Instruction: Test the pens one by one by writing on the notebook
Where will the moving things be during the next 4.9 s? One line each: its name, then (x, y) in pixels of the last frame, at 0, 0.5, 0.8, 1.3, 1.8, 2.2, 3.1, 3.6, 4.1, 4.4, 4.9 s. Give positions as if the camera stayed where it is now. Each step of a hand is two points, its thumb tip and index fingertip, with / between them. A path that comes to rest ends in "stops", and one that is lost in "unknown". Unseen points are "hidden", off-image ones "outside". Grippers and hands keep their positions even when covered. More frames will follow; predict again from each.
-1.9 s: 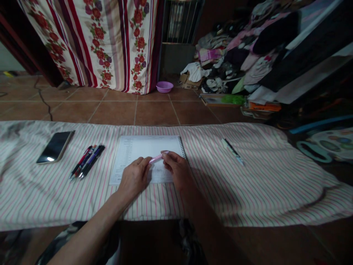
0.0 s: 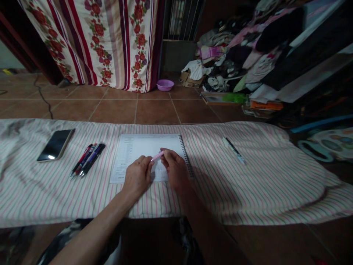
left hand: (152, 162)/(153, 162) (154, 162)/(156, 165) (158, 162)/(159, 170) (153, 164)/(155, 163) (152, 164)/(153, 163) (154, 164)/(156, 170) (153, 165)/(151, 164) (150, 164)/(150, 163) (152, 158)/(154, 155) (150, 152)/(153, 150) (160, 159)/(159, 158)
right hand: (164, 151)/(160, 150) (161, 151)/(157, 153) (161, 152)/(156, 152) (165, 149)/(163, 154) (164, 153)/(163, 155) (164, 152)/(162, 154) (164, 151)/(168, 166) (164, 149)/(166, 166) (164, 152)/(163, 147) (165, 151)/(164, 152) (166, 152)/(166, 159)

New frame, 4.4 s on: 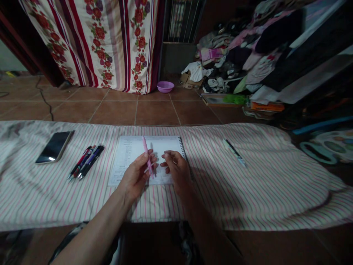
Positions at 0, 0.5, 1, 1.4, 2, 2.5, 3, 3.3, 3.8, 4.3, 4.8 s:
pink pen: (148, 157) (155, 160) (158, 164) (160, 163) (160, 164) (159, 166) (155, 164) (156, 165) (160, 165) (162, 165) (160, 161)
left hand: (149, 155)/(152, 152) (159, 161)/(158, 160) (156, 167)/(159, 163) (158, 168)/(159, 161) (156, 169)/(159, 162) (156, 170)/(156, 167) (153, 167)/(155, 170) (157, 166)/(158, 176) (156, 171)/(159, 169) (160, 170)/(161, 178) (158, 165)/(156, 177)
right hand: (165, 154)/(164, 155) (165, 155)/(165, 162) (166, 156)/(170, 168) (168, 154)/(172, 170) (167, 154)/(174, 171) (169, 156)/(173, 174) (173, 151)/(169, 171) (165, 156)/(161, 158) (169, 154)/(168, 159) (169, 155)/(167, 152) (167, 156)/(168, 149)

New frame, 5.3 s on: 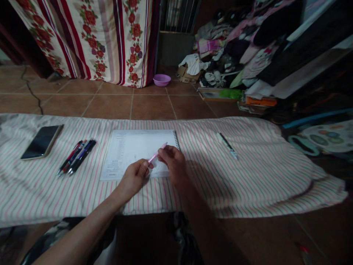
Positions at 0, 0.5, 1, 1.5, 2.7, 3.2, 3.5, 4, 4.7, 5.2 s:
pink pen: (154, 157) (155, 157) (154, 155) (153, 156) (148, 167) (143, 168) (142, 170) (139, 164) (139, 161) (152, 158)
left hand: (151, 160)/(152, 169) (152, 160)/(153, 170) (152, 159)/(152, 170) (153, 160)/(152, 170) (138, 149)/(145, 148) (137, 156)/(144, 152) (135, 158)/(142, 157) (134, 156)/(138, 155) (136, 150)/(139, 151) (156, 168)/(156, 163)
right hand: (159, 148)/(161, 148) (159, 150)/(159, 150) (158, 151)/(156, 147) (159, 149)/(159, 145) (146, 160)/(139, 167) (147, 166)/(138, 177) (146, 170)/(134, 180) (142, 166)/(137, 177) (141, 162)/(136, 169) (152, 153)/(149, 152)

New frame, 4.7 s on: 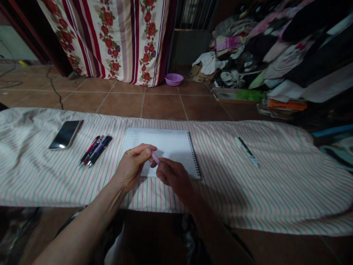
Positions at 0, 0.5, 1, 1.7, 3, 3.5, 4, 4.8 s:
pink pen: (157, 160) (167, 158) (169, 162) (170, 161) (164, 161) (164, 161) (163, 163) (166, 159)
left hand: (155, 150)/(158, 150) (173, 168)/(171, 163) (168, 171)/(167, 168) (168, 165)/(170, 174) (161, 166)/(160, 162) (162, 166)/(160, 165) (164, 166)/(162, 175) (166, 167)/(165, 161)
right hand: (159, 161)/(153, 168) (169, 153)/(164, 152) (178, 149)/(174, 153) (184, 147)/(177, 147) (168, 155)/(173, 171) (170, 156)/(174, 171) (169, 157)/(172, 172) (179, 149)/(176, 153)

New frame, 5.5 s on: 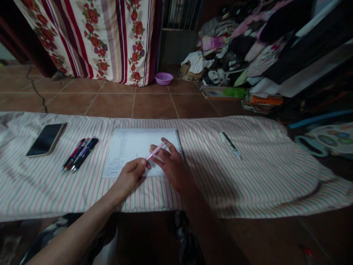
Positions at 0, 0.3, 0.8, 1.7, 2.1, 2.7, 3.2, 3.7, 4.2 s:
left hand: (148, 159)/(149, 170) (149, 160)/(149, 171) (151, 160)/(153, 172) (154, 161)/(153, 163) (151, 158)/(152, 169) (153, 160)/(154, 167) (154, 162)/(153, 165) (155, 160)/(153, 166) (153, 157)/(155, 169)
right hand: (159, 149)/(159, 142) (156, 152)/(156, 152) (157, 151)/(155, 152) (160, 149)/(157, 150) (160, 149)/(157, 151) (158, 150)/(154, 153) (156, 150)/(152, 153) (155, 150)/(151, 152) unknown

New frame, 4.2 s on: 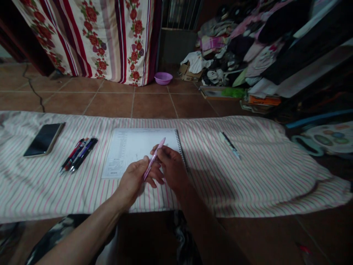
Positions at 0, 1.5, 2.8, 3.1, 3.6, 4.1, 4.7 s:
pink pen: (154, 158) (151, 162) (149, 160) (150, 161) (150, 162) (145, 158) (140, 156)
left hand: (154, 158)/(156, 170) (155, 160)/(153, 169) (143, 166)/(146, 160) (145, 166)/(148, 159) (146, 166)/(147, 162) (143, 161)/(144, 160) (137, 160)/(140, 159)

